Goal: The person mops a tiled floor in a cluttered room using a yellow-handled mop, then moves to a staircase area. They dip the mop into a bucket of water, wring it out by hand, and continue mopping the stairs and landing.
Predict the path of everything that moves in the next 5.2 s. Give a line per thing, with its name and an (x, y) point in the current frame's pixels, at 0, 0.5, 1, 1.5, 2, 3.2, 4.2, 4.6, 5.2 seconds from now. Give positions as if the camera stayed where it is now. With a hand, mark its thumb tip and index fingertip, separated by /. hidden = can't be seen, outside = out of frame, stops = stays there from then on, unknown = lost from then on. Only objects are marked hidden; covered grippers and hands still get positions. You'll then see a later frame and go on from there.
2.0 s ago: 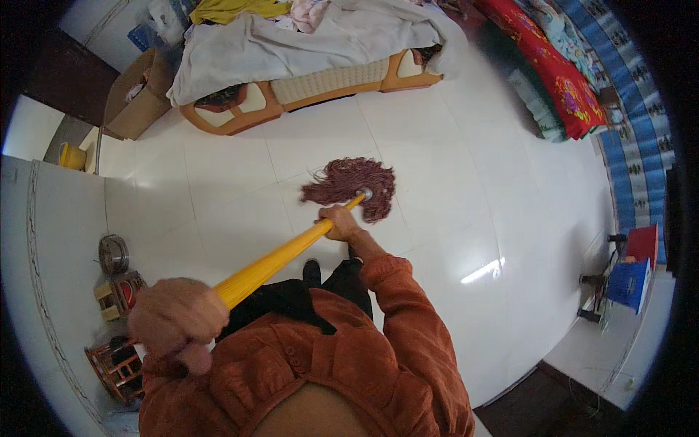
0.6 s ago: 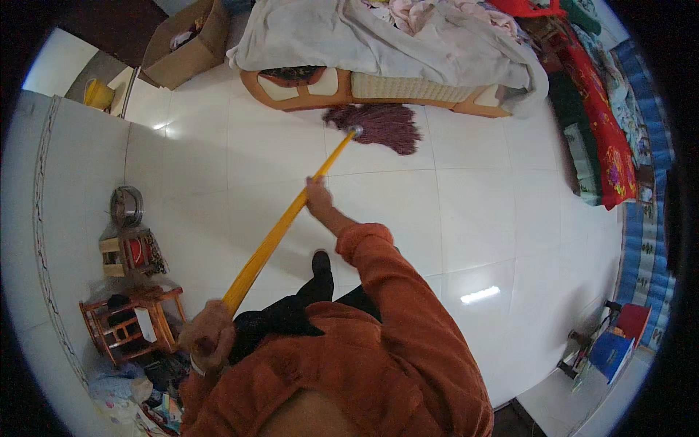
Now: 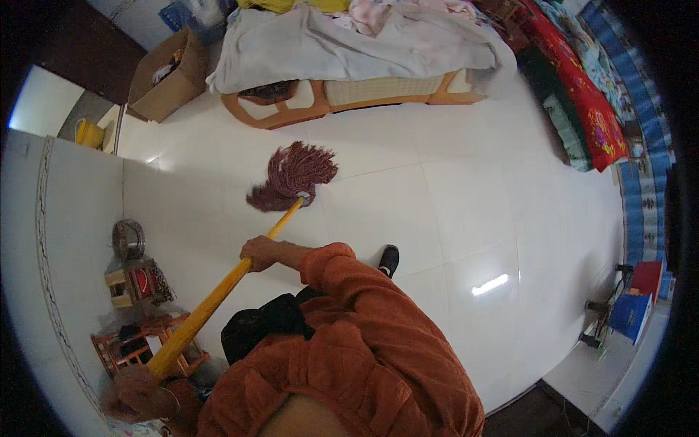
yellow-handled string mop: (271, 234) (391, 198) (476, 218) (369, 247) (332, 207) (543, 198) (434, 333) (378, 333) (466, 309)
left hand: (123, 389)/(126, 384) (255, 261)/(243, 256) (483, 142)/(486, 123) (194, 207)/(198, 205) (206, 367)/(198, 342) (558, 164)/(558, 150) (536, 339)/(557, 316) (472, 353)/(481, 342) (554, 339)/(531, 310)
right hand: (251, 271)/(249, 262) (365, 205)/(366, 199) (441, 215)/(443, 213) (345, 225)/(351, 232) (306, 201)/(299, 173) (514, 189)/(518, 189) (406, 292)/(406, 299) (348, 302)/(352, 304) (431, 280)/(430, 282)

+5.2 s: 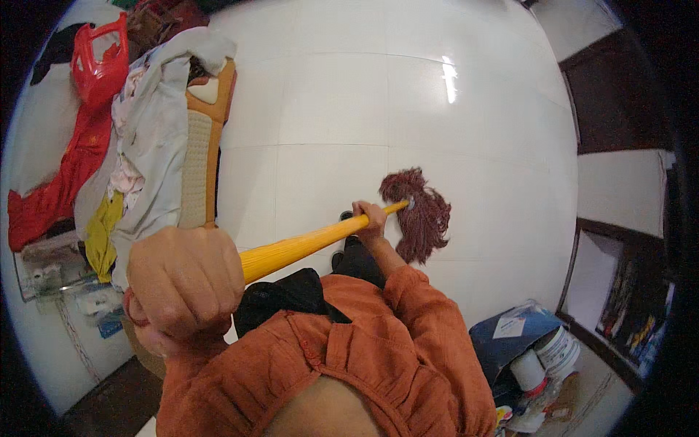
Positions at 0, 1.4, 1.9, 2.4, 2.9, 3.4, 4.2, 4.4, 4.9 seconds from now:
yellow-handled string mop: (352, 225) (231, 392) (239, 372) (350, 297) (456, 323) (390, 368) (421, 383) (421, 404) outside
left hand: (166, 360)/(182, 321) outside outside outside outside outside outside outside outside
right hand: (356, 205)/(358, 207) (257, 376)/(254, 373) (257, 346)/(252, 345) (326, 264)/(324, 259) (423, 269)/(427, 269) (378, 311)/(380, 313) (407, 314)/(409, 315) (408, 343)/(410, 342) (395, 399)/(398, 400)

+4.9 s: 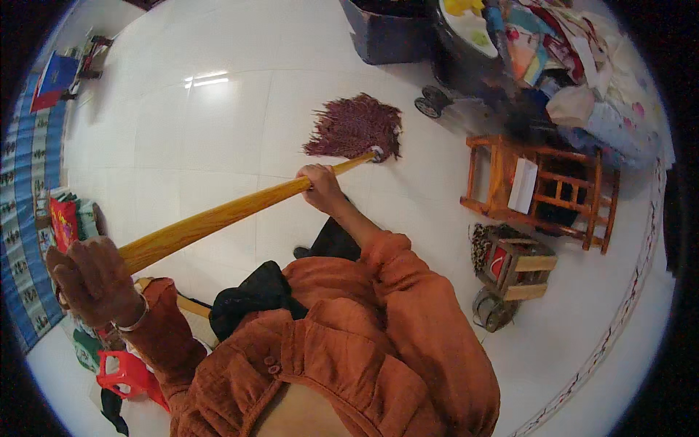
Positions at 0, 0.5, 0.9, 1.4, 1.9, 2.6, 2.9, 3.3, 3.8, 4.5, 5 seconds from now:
yellow-handled string mop: (299, 185) (299, 299) (261, 337) (216, 266) (203, 233) (251, 388) (269, 397) (246, 359) (196, 246) (232, 272) (254, 367)
left hand: (57, 268)/(70, 278) (144, 364)/(144, 352) (168, 433)/(166, 421) (161, 417)/(156, 408) (196, 369)/(190, 373) outside outside outside (164, 378)/(178, 370) (123, 363)/(143, 364) outside
right hand: (302, 183)/(300, 178) (325, 257)/(326, 254) (292, 284)/(291, 280) (247, 218)/(244, 215) (227, 206)/(224, 206) (273, 362)/(268, 359) (295, 375)/(292, 371) (276, 337)/(271, 334) (231, 216)/(224, 213) (271, 214)/(269, 212) (273, 304)/(273, 301)

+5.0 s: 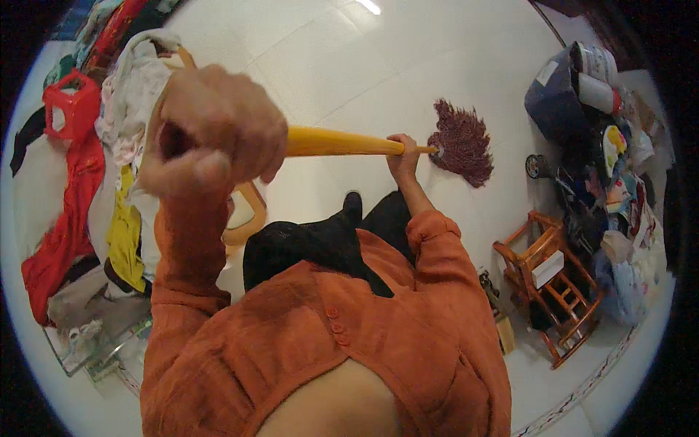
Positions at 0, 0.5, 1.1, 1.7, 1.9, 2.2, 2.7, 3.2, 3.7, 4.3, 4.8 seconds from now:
yellow-handled string mop: (387, 147) (294, 189) (281, 292) (274, 336) (271, 338) (283, 351) (331, 382) (371, 397) (343, 409) (337, 410) (330, 386)
left hand: (220, 167)/(203, 162) (203, 370)/(190, 362) outside outside outside/(198, 435) (180, 431)/(189, 425) outside/(234, 436) outside outside outside outside
right hand: (390, 141)/(392, 139) (294, 166)/(296, 164) (266, 263)/(266, 259) (274, 301)/(274, 295) (278, 296)/(278, 291) (291, 301)/(292, 298) (335, 333)/(338, 333) (375, 354)/(378, 356) (352, 365)/(354, 367) (339, 352)/(341, 354) (327, 332)/(328, 331)

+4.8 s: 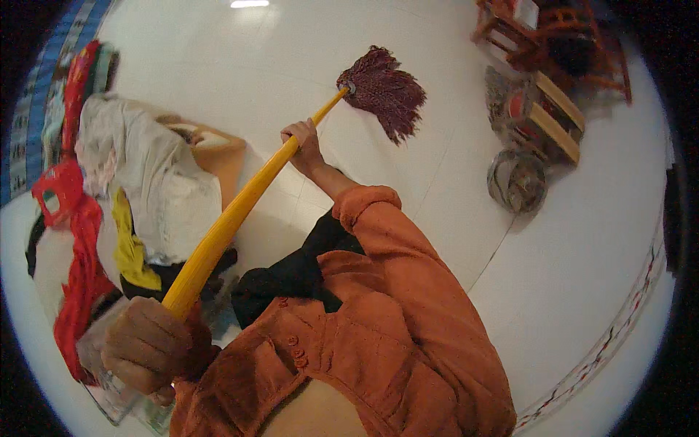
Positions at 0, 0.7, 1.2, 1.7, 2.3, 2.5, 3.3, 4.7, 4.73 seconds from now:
yellow-handled string mop: (288, 149) (204, 197) (256, 101) (241, 68) (54, 93) (39, 92) (128, 169) hidden hidden
left hand: (173, 382)/(157, 360) (81, 374)/(103, 392) (42, 215)/(62, 230) (117, 165)/(130, 176) unknown
right hand: (291, 134)/(292, 134) (248, 213)/(247, 211) (316, 138)/(311, 142) (310, 74)/(306, 73) (135, 86)/(135, 83) (101, 88)/(100, 86) (174, 141)/(167, 142) (66, 222)/(60, 227) (65, 225)/(60, 230)

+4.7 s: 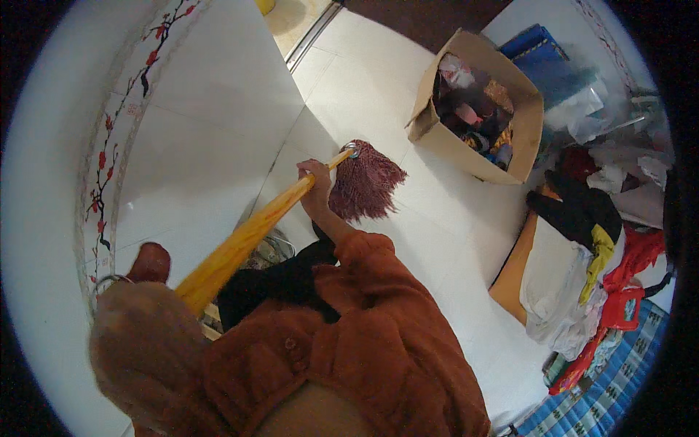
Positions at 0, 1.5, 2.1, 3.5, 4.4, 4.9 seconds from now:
yellow-handled string mop: (304, 185) (299, 79) (290, 66) (253, 46) (275, 6) (271, 2)
left hand: (152, 405)/(157, 363) (266, 106)/(263, 102) (280, 73)/(266, 76) (252, 28)/(241, 30) (262, 4)/(255, 3) (270, 8)/(262, 7)
right hand: (302, 172)/(301, 169) (308, 94)/(307, 94) (295, 87)/(297, 85) (260, 69)/(263, 67) (287, 20)/(288, 18) (278, 11)/(281, 9)

